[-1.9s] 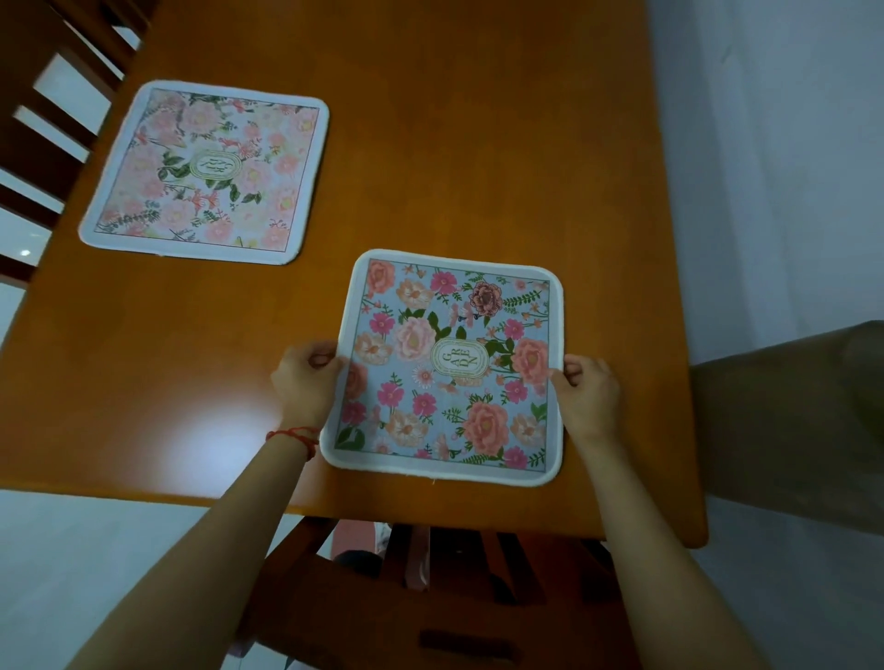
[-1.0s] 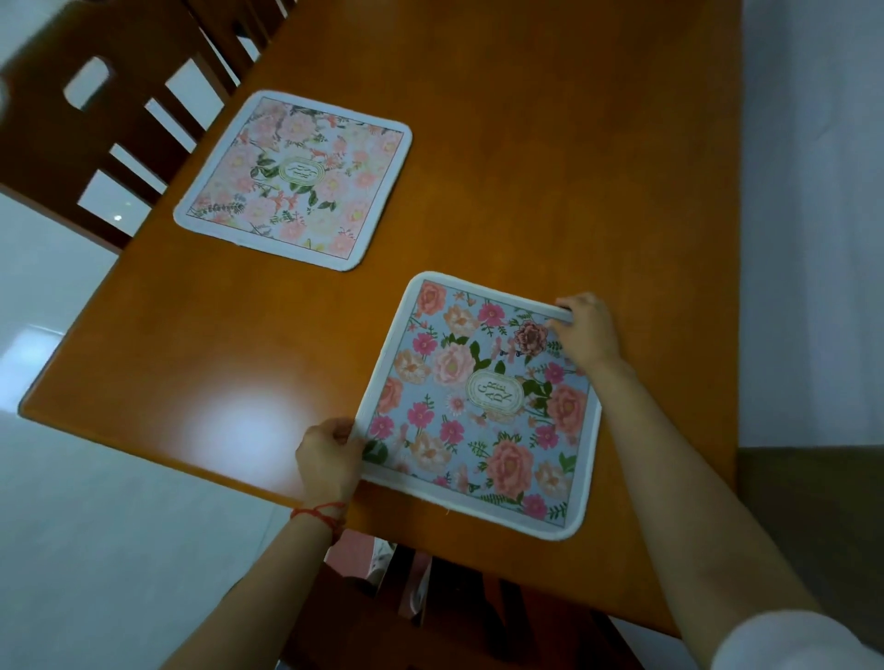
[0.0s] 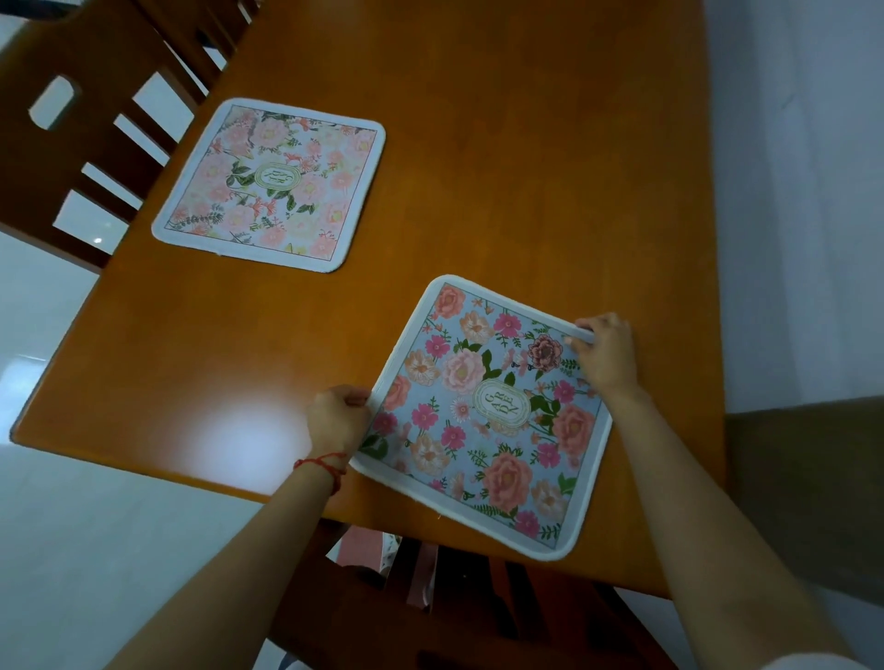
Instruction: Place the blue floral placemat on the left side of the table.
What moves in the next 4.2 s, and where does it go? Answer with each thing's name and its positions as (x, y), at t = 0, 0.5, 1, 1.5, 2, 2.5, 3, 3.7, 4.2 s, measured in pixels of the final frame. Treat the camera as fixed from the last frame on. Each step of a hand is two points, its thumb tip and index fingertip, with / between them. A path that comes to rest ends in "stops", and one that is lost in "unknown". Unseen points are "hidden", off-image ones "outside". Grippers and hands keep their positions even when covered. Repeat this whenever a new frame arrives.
light blue placemat with pink roses: (489, 409) (489, 412) (487, 407) (469, 410) (464, 410) (468, 401) (475, 392) (490, 396) (492, 396)
left hand: (364, 397)/(366, 390) (342, 431)/(337, 418) (348, 395)/(340, 379) (356, 338)/(347, 325) (359, 376)/(349, 363) (378, 349)/(373, 331) (389, 340)/(385, 321) (404, 343)/(400, 323) (399, 349)/(396, 332)
right hand: (567, 335)/(577, 322) (578, 352)/(590, 340) (586, 376)/(602, 369) (575, 426)/(587, 433) (567, 420)/(578, 414) (570, 445)/(580, 436) (583, 441)/(589, 433) (597, 441)/(603, 435) (595, 443)/(605, 434)

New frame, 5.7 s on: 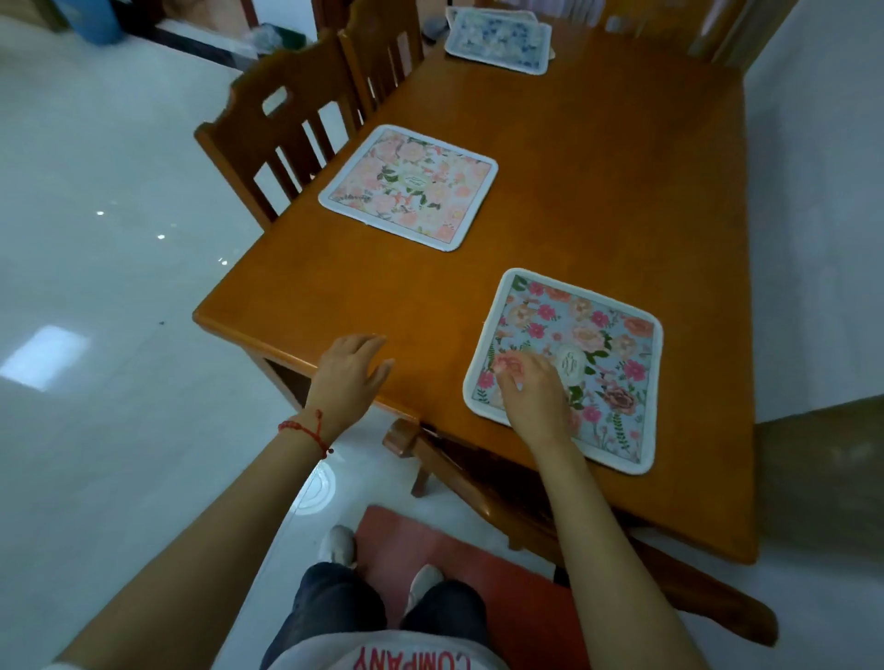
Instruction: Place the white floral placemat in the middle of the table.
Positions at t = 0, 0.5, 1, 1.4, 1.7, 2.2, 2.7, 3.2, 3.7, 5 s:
left hand: (389, 363)/(381, 341) (166, 376)/(152, 353) outside outside outside outside (32, 96)/(44, 123) (129, 24)/(136, 50) outside outside
right hand: (498, 362)/(507, 351) (264, 317)/(284, 294) (94, 354)/(118, 334) (50, 308)/(65, 291) (28, 260)/(57, 262) (24, 153)/(63, 173) (103, 92)/(140, 123) (187, 34)/(214, 63) outside/(257, 14) outside

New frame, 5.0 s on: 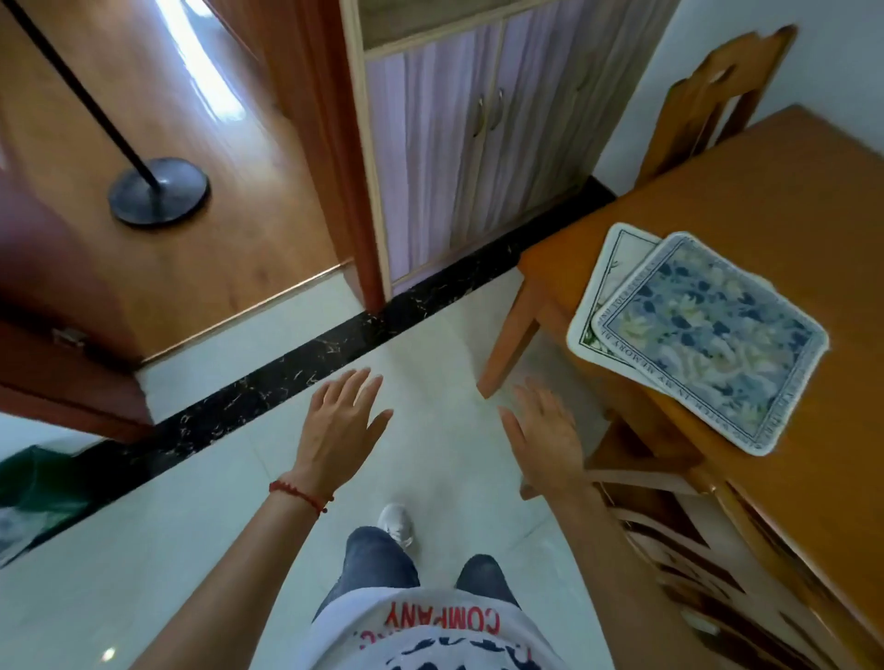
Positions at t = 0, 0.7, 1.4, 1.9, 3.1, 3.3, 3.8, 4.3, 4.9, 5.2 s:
blue floral placemat with lettered border: (710, 338) (710, 338) (710, 338) (699, 331) (700, 337) (696, 328) (654, 288) (575, 229) (537, 185) (568, 150)
left hand: (392, 398)/(373, 394) (563, 296)/(539, 296) (656, 269)/(649, 258) (664, 274)/(650, 265) (651, 266)/(654, 262) (647, 257)/(650, 252) (601, 225)/(602, 218) (521, 172)/(525, 166) (495, 123)/(500, 119) (527, 91)/(533, 83)
right hand: (502, 399)/(513, 387) (653, 340)/(661, 343) (738, 334)/(755, 339) (776, 364)/(792, 370) (798, 380)/(798, 386) (792, 369)/(793, 376) (748, 319)/(746, 321) (657, 252)/(658, 252) (607, 208)/(609, 212) (640, 173)/(642, 171)

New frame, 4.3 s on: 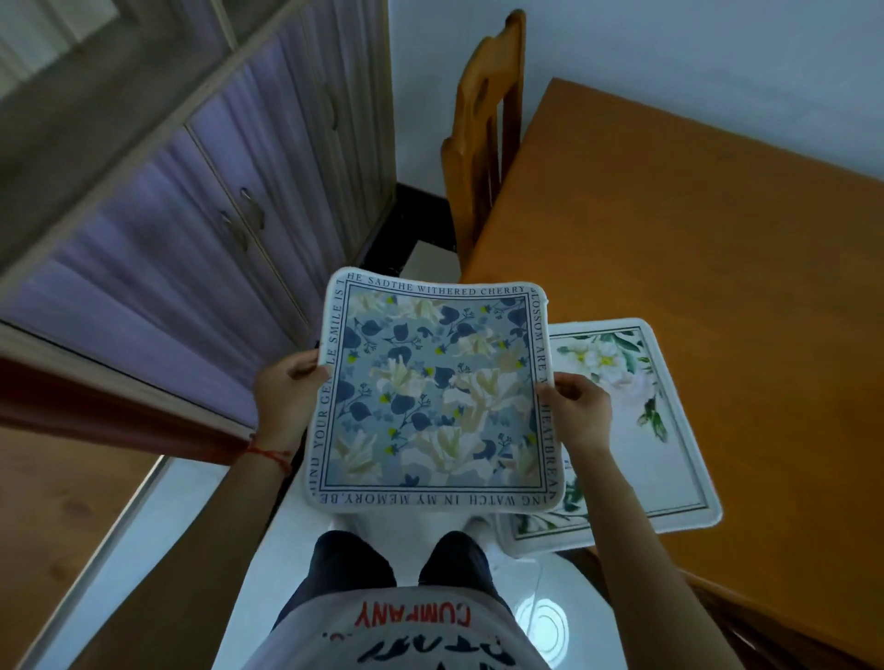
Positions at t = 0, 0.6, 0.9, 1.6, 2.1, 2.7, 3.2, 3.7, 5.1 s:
blue floral placemat with lettered border: (435, 391) (357, 353) (369, 290) (405, 161) (461, 119) (550, 112) (587, 117) (594, 143) (604, 189)
left hand: (331, 367)/(331, 351) (258, 309)/(261, 292) (275, 242)/(277, 224) (328, 94)/(334, 78) (412, 46)/(422, 27) (532, 32)/(546, 15) (598, 54)/(608, 52) (615, 87)/(625, 89) (634, 143)/(640, 148)
right hand: (540, 384)/(540, 381) (459, 362)/(463, 359) (473, 301)/(474, 299) (503, 182)/(507, 181) (541, 153)/(546, 159) (607, 161)/(612, 168) (613, 164)/(617, 170) (604, 188)/(606, 193) (596, 235)/(597, 248)

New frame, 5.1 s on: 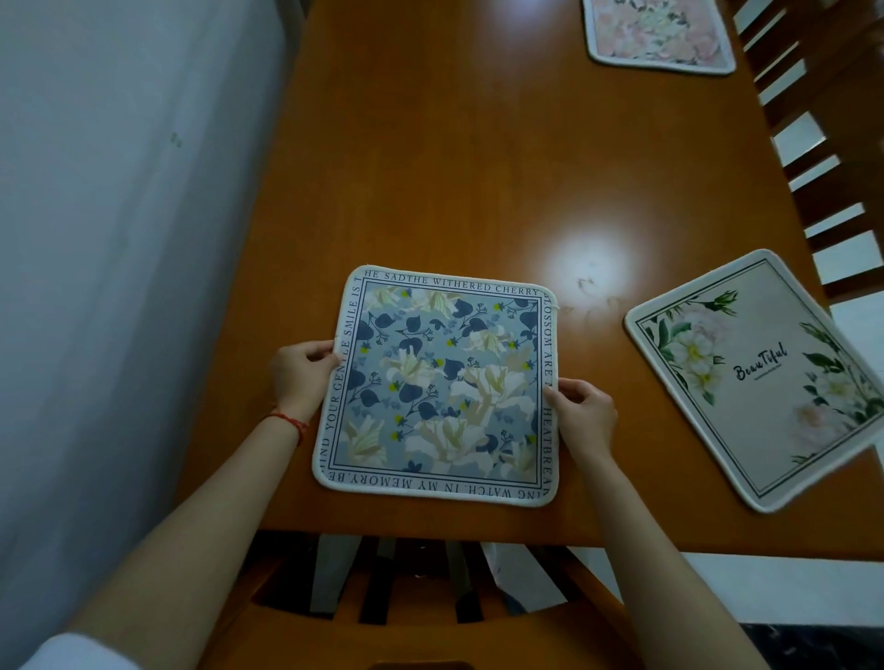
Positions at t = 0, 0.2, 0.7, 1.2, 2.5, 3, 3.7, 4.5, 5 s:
left hand: (339, 352)/(334, 341) (340, 354)/(333, 342) (339, 353)/(333, 343) (333, 357)/(328, 346) (341, 367)/(331, 351) (485, 414)/(466, 385) (612, 456)/(588, 418) (728, 439)/(696, 412) (728, 424)/(687, 404)
right hand: (547, 384)/(552, 379) (547, 384)/(551, 379) (546, 382)/(549, 377) (540, 382)/(544, 378) (550, 389)/(555, 380) (632, 434)/(636, 406) (772, 451)/(759, 427) outside/(871, 373) (869, 367)/(860, 347)

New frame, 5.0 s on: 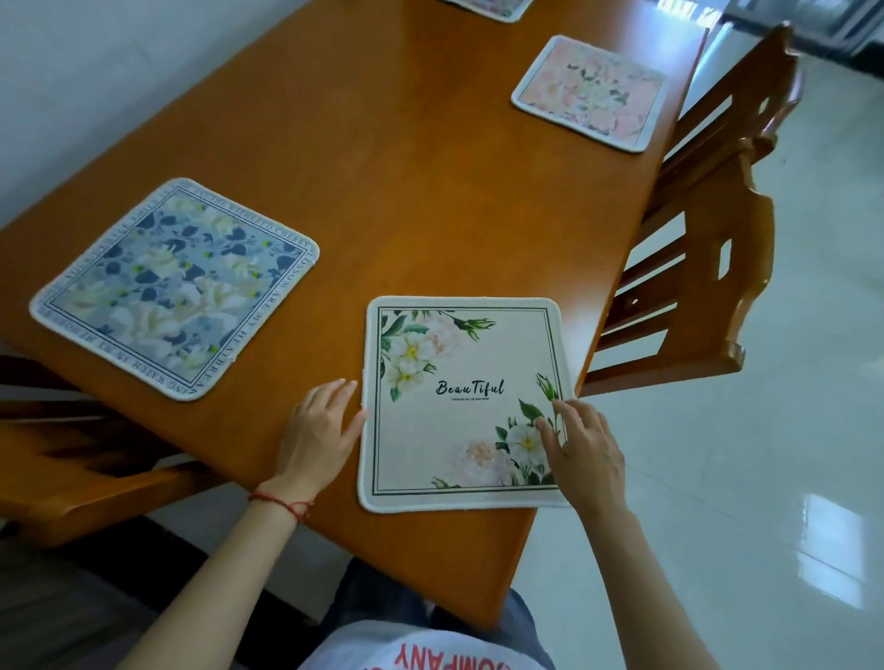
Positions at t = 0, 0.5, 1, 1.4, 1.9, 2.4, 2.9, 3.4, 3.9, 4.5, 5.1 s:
white floral "Beautiful" placemat: (467, 398) (469, 395) (468, 397) (469, 396) (483, 376) (509, 361) (508, 322) (556, 284) (566, 247) (552, 225) (529, 229)
left hand: (365, 407)/(351, 380) (384, 394)/(365, 373) (374, 394)/(355, 379) (376, 392)/(360, 376) (390, 395)/(374, 381) (424, 408)/(401, 395) (430, 372)/(406, 365) (516, 344)/(490, 341) (534, 301)/(511, 299) (529, 271)/(507, 276) (502, 274)/(483, 279)
right hand: (540, 422)/(555, 406) (561, 402)/(569, 387) (566, 384)/(565, 378) (566, 383)/(568, 378) (576, 342)/(575, 337) (593, 304)/(589, 293) (583, 257)/(578, 249) (603, 208)/(593, 202) (606, 176)/(597, 173) (580, 160)/(571, 160) (557, 166)/(551, 167)

